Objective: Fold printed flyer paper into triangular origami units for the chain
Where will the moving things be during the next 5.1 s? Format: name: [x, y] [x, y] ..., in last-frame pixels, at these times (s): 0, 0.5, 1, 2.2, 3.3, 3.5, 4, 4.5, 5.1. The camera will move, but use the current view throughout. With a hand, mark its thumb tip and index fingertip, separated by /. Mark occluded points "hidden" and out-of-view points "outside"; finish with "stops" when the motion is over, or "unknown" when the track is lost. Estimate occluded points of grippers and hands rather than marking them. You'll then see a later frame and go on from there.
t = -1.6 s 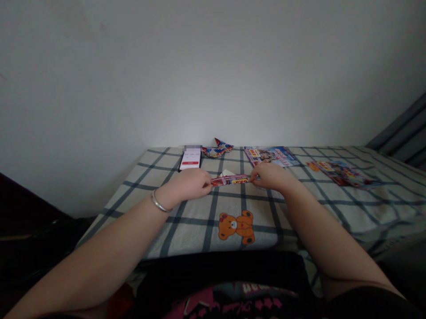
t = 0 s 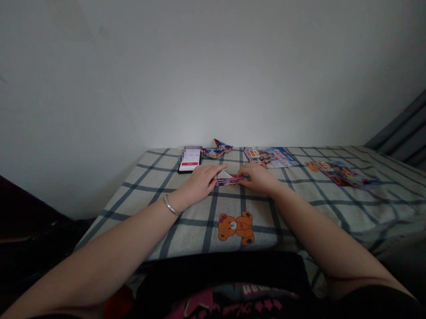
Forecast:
left hand: [215, 179]/[226, 166] [217, 186]/[227, 187] [221, 196]/[227, 189] [224, 195]/[233, 186] [222, 196]/[230, 190] [222, 196]/[229, 192] [220, 197]/[229, 192] [219, 200]/[228, 180] [223, 190]/[224, 184]
right hand: [238, 181]/[238, 180] [238, 185]/[234, 181] [237, 184]/[234, 183] [233, 182]/[236, 178] [240, 179]/[235, 170] [241, 179]/[236, 170] [238, 179]/[233, 172] [234, 182]/[229, 170] [236, 181]/[227, 169]

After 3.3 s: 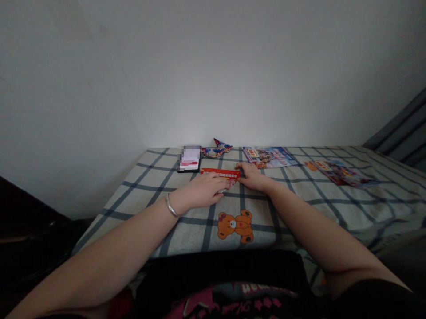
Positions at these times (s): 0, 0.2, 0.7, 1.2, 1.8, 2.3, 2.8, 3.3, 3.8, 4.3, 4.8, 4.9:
left hand: [222, 195]/[230, 189] [221, 195]/[229, 191] [220, 197]/[228, 191] [219, 199]/[227, 179] [222, 189]/[224, 183] [222, 182]/[222, 177] [219, 181]/[224, 173] [216, 179]/[222, 177] [217, 177]/[223, 177] [220, 178]/[228, 171] [216, 180]/[218, 179] [214, 180]/[216, 179]
right hand: [239, 179]/[235, 170] [240, 179]/[235, 170] [237, 178]/[232, 171] [234, 181]/[229, 169] [236, 180]/[227, 168] [235, 183]/[225, 168] [238, 179]/[228, 170] [234, 178]/[235, 174] [229, 185]/[224, 178] [229, 193]/[223, 177] [232, 186]/[226, 182] [232, 186]/[226, 183]

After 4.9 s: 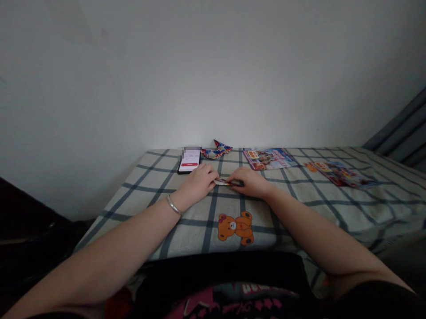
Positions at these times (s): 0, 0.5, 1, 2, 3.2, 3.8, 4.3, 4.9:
left hand: [214, 181]/[217, 180] [216, 183]/[226, 183] [216, 183]/[226, 181] [216, 183]/[228, 180] [215, 179]/[217, 174] [212, 178]/[214, 177] [212, 181]/[220, 176] [227, 198]/[231, 185]
right hand: [232, 188]/[226, 184] [238, 179]/[237, 176] [237, 177]/[234, 176] [236, 176]/[234, 175] [236, 176]/[234, 177] [238, 178]/[238, 178] stops

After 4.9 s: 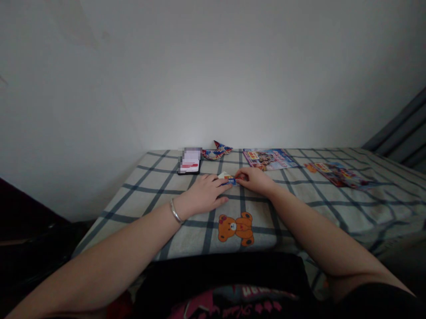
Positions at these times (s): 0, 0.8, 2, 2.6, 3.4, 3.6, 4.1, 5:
left hand: [227, 199]/[232, 186] [224, 205]/[232, 196] [220, 201]/[233, 197] [223, 204]/[233, 194] [222, 201]/[233, 195] [221, 202]/[232, 196] [226, 201]/[232, 189] [223, 186]/[220, 172]
right hand: [239, 181]/[236, 179] [239, 188]/[235, 189] [234, 190]/[236, 188] [233, 189]/[237, 187] [236, 189]/[237, 183] [238, 185]/[237, 182] [238, 183]/[232, 180] [229, 193]/[226, 179]

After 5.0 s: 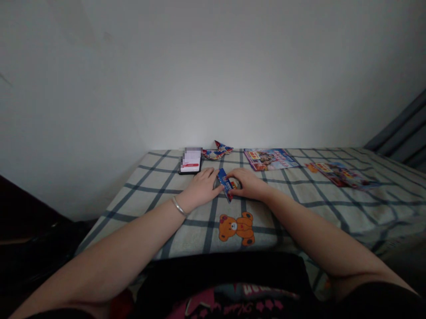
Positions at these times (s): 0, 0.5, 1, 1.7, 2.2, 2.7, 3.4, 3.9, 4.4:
folded printed flyer paper: [226, 183] [228, 185] [227, 181] [229, 172] [232, 178] [234, 182] [228, 181] [228, 182] [227, 175]
left hand: [223, 186]/[220, 172] [219, 178]/[221, 167] [216, 171]/[217, 164] [216, 171]/[222, 170] [225, 182]/[228, 178] [227, 191]/[233, 187] [223, 192]/[227, 189] [225, 198]/[230, 188] [225, 191]/[222, 192]
right hand: [229, 193]/[226, 179] [231, 198]/[226, 173] [235, 188]/[233, 177] [239, 174]/[239, 173] [240, 180]/[237, 179] [239, 179]/[236, 179] [235, 189]/[229, 182] [235, 191]/[230, 184] [231, 191]/[227, 188]

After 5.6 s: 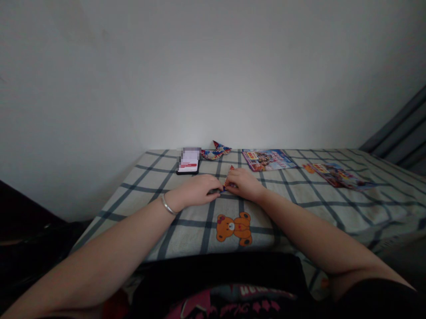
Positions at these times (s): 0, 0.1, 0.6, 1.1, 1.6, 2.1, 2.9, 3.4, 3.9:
left hand: [219, 195]/[222, 193] [219, 196]/[223, 194] [219, 196]/[221, 195] [218, 198]/[220, 196] [220, 197]/[225, 195] [219, 195]/[223, 195] [220, 194]/[221, 196] [221, 194]/[229, 183] [222, 194]/[228, 176]
right hand: [226, 188]/[227, 187] [226, 188]/[228, 187] [227, 187]/[227, 183] [225, 190]/[225, 179] [230, 188]/[225, 178] [233, 186]/[226, 177] [235, 185]/[227, 174] [234, 183]/[230, 169] [233, 182]/[227, 165]

